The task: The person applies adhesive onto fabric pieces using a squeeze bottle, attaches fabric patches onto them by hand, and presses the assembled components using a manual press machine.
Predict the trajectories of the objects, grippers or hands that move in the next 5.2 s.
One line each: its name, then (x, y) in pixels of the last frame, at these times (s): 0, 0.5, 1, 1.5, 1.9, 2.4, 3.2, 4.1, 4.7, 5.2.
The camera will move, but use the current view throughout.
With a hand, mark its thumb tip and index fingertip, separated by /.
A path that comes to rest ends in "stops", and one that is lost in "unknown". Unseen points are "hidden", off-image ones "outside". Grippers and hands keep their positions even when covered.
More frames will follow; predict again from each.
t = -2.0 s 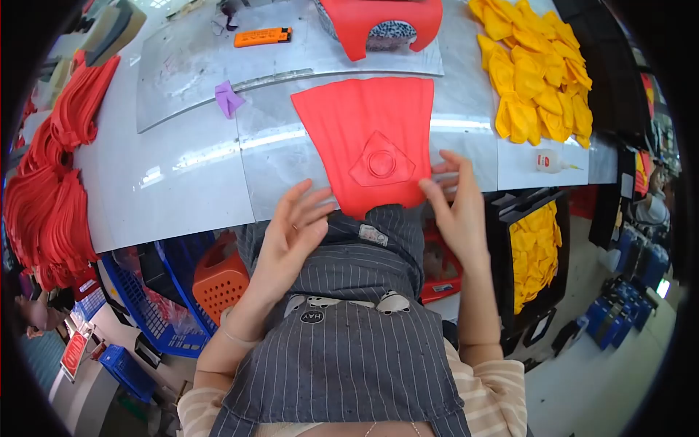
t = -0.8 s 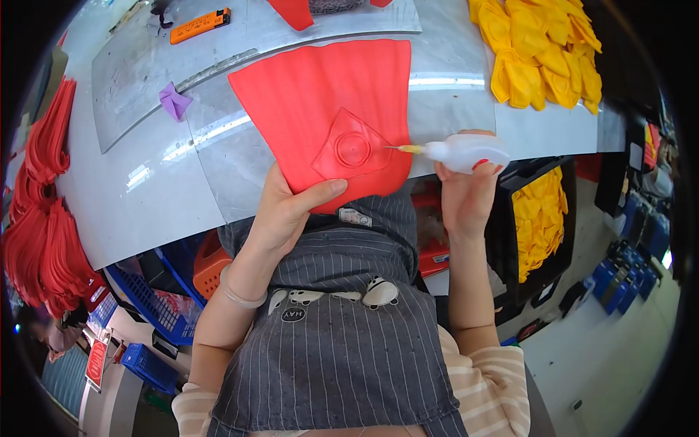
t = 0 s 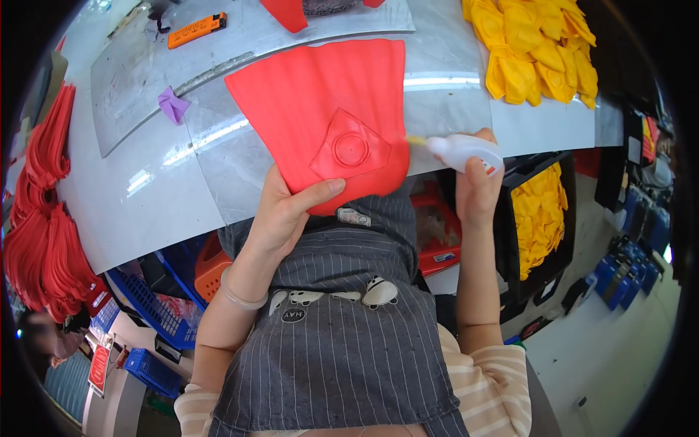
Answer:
red fabric piece: (330, 115) (363, 130) (339, 118) (330, 131) (315, 119) (312, 121) (337, 110) (318, 121) (307, 116) (305, 117)
white glue squeeze bottle: (467, 153) (567, 134) (557, 129) stops
yellow fabric patch: hidden hidden hidden hidden (367, 159) (348, 162) (352, 172) (350, 181) (324, 173) (317, 177)
left hand: (340, 180)/(332, 139) (332, 196)/(345, 142) (349, 192)/(344, 146) (332, 191)/(332, 150) (335, 199)/(334, 168) (333, 200)/(333, 172) (324, 186)/(322, 148) (326, 204)/(328, 175) (315, 208)/(307, 164) (306, 198)/(305, 161)
right hand: (467, 159)/(462, 144) (558, 130)/(576, 130) (536, 127)/(548, 128) (530, 87)/(541, 66) (389, 155)/(392, 120) (362, 160)/(366, 133) (371, 212)/(386, 135) (360, 204)/(376, 131) (336, 196)/(370, 130) (333, 203)/(356, 125)

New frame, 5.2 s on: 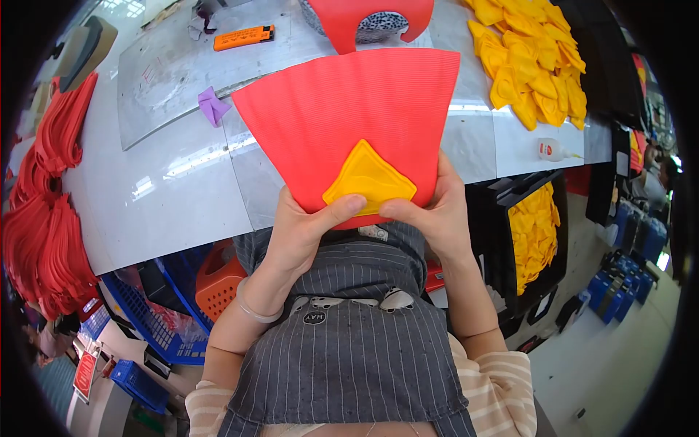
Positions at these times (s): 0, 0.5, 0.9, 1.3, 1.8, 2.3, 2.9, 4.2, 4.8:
red fabric piece: (355, 131) (330, 112) (270, 126) (274, 123) (266, 114) (294, 97) (330, 36) outside outside
yellow fabric patch: (367, 182) (336, 162) (290, 160) (299, 159) (287, 154) (293, 155) (324, 84) outside hidden
red fabric piece with yellow patch: (369, 13) (369, 13) (369, 13) (369, 13) outside hidden outside stops
left hand: (360, 199)/(356, 169) (314, 173)/(309, 137) (245, 191)/(244, 144) (250, 194)/(250, 149) (249, 177)/(246, 136) (289, 154)/(277, 114) (338, 54)/(316, 32) unknown
right hand: (382, 205)/(399, 142) (381, 162)/(420, 92) unknown

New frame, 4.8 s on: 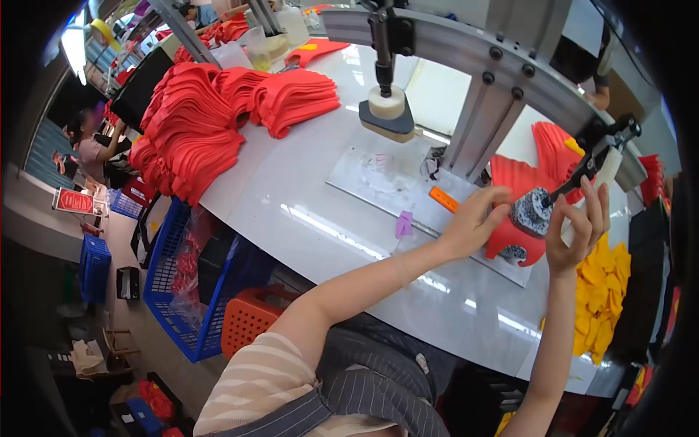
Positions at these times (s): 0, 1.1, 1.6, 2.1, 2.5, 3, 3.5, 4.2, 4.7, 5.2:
manual press lever with white handle: (606, 173) (592, 197) stops
stack of red fabric pieces: hidden (299, 83) (299, 83) (299, 83) (299, 82) (289, 66) (301, 200) (466, 322) (477, 321) (479, 319)
left hand: (500, 206)/(501, 189) (281, 105)/(256, 76) (289, 93)/(298, 69) (280, 112)/(299, 73) (280, 99)/(295, 72) (266, 68)/(283, 48) (250, 214)/(266, 178) (432, 370)/(459, 328) (441, 366)/(449, 301) (442, 369)/(452, 300)
right hand: (560, 197)/(567, 202) (401, 295)/(408, 286) (399, 292)/(403, 286) (397, 293)/(399, 290) (398, 293)/(400, 290) (397, 293)/(399, 290) (337, 301)/(346, 266) (489, 353)/(502, 340) (459, 370)/(495, 359) (454, 367)/(496, 355)

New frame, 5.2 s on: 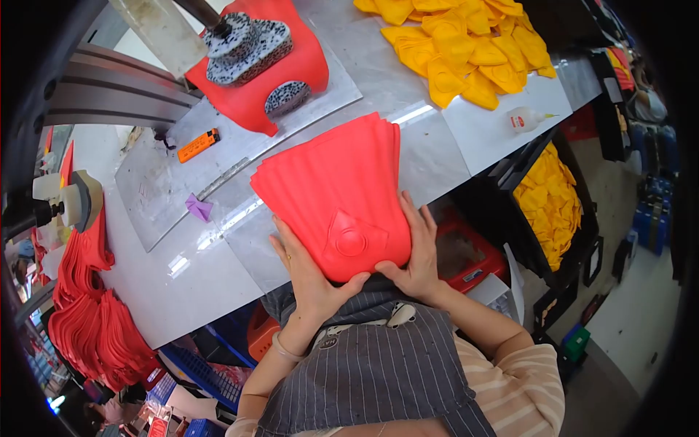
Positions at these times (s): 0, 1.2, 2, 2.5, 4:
stack of red fabric pieces: (336, 197) (337, 215) (338, 206) (356, 206) (342, 201)
left hand: (368, 272)/(284, 221) (323, 286)/(279, 245) (348, 297)/(289, 238) (263, 313)/(257, 276) (313, 258)/(317, 227)
right hand: (372, 265)/(407, 199) (374, 288)/(412, 227) (408, 255)/(406, 231) (411, 244)/(404, 235) (506, 139)/(533, 143)

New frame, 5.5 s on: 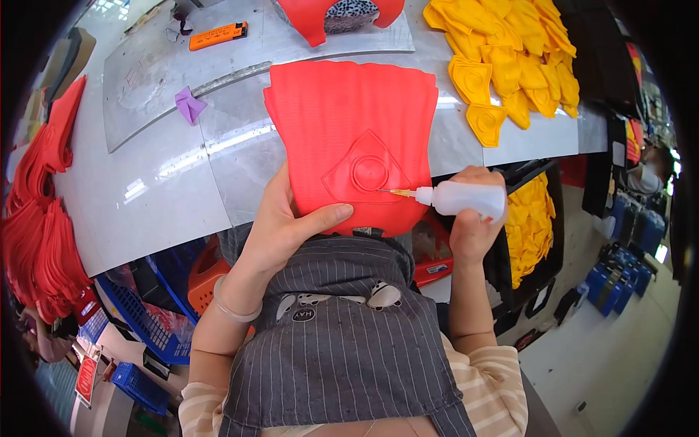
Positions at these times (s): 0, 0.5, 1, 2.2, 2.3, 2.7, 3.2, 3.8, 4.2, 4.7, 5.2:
red fabric piece: (336, 13) (336, 13) (336, 13) (336, 13) (336, 13) (336, 13) (336, 13) (336, 13) (336, 13) (336, 13) outside
white glue squeeze bottle: (464, 200) (544, 152) (551, 139) stops
stack of red fabric pieces: (352, 137) (362, 137) (362, 144) stops
red fabric piece: (356, 144) (370, 143) (370, 146) (343, 147) (342, 147) (344, 152) (402, 162) (380, 233) (233, 163) (217, 146) (210, 113)
yellow fabric patch: (486, 122) (486, 122) (486, 122) (385, 196) (385, 193) (383, 194) (386, 226) (358, 249) (238, 203) (225, 184) (214, 159)
left hand: (350, 207)/(334, 151) (351, 205)/(340, 150) (351, 204)/(344, 150) (350, 231)/(341, 176) (350, 232)/(341, 176) (355, 214)/(351, 181) (364, 240)/(357, 192) (321, 254)/(347, 212) (198, 233)/(220, 172) (187, 212)/(207, 153) (174, 186)/(193, 135)
right hand: (454, 213)/(459, 181) (540, 152)/(552, 138) (489, 129)/(519, 119) (408, 220)/(414, 181) (406, 217)/(415, 180) (401, 221)/(413, 185) (414, 262)/(444, 192) (565, 55)/(543, 26) unknown

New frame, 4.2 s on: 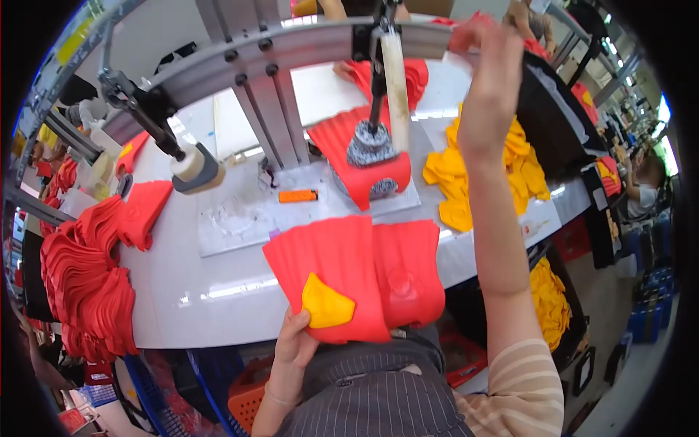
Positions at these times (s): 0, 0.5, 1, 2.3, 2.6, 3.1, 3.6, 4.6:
red fabric piece: (363, 158) (363, 158) (359, 158) (396, 90) stops
yellow fabric patch: hidden (370, 147) (372, 155) (397, 83) stops
red fabric piece: (330, 277) (322, 268) (313, 251) (353, 193) (364, 148) (361, 158) (361, 156) (364, 166)
yellow fabric patch: (325, 304) (320, 291) (313, 276) (364, 198) (386, 159) (378, 153) stops
left hand: (306, 314)/(314, 285) (301, 301)/(306, 272) (292, 285)/(298, 260) (347, 201)/(346, 189) (372, 159)/(352, 144) (367, 155)/(342, 142) (369, 157)/(339, 144) (322, 150)/(320, 135)
right hand: (501, 55)/(465, 43) outside (383, 165)/(404, 146) (416, 145)/(407, 149) (404, 177)/(409, 144) (394, 169)/(408, 133) (392, 172)/(414, 140) outside

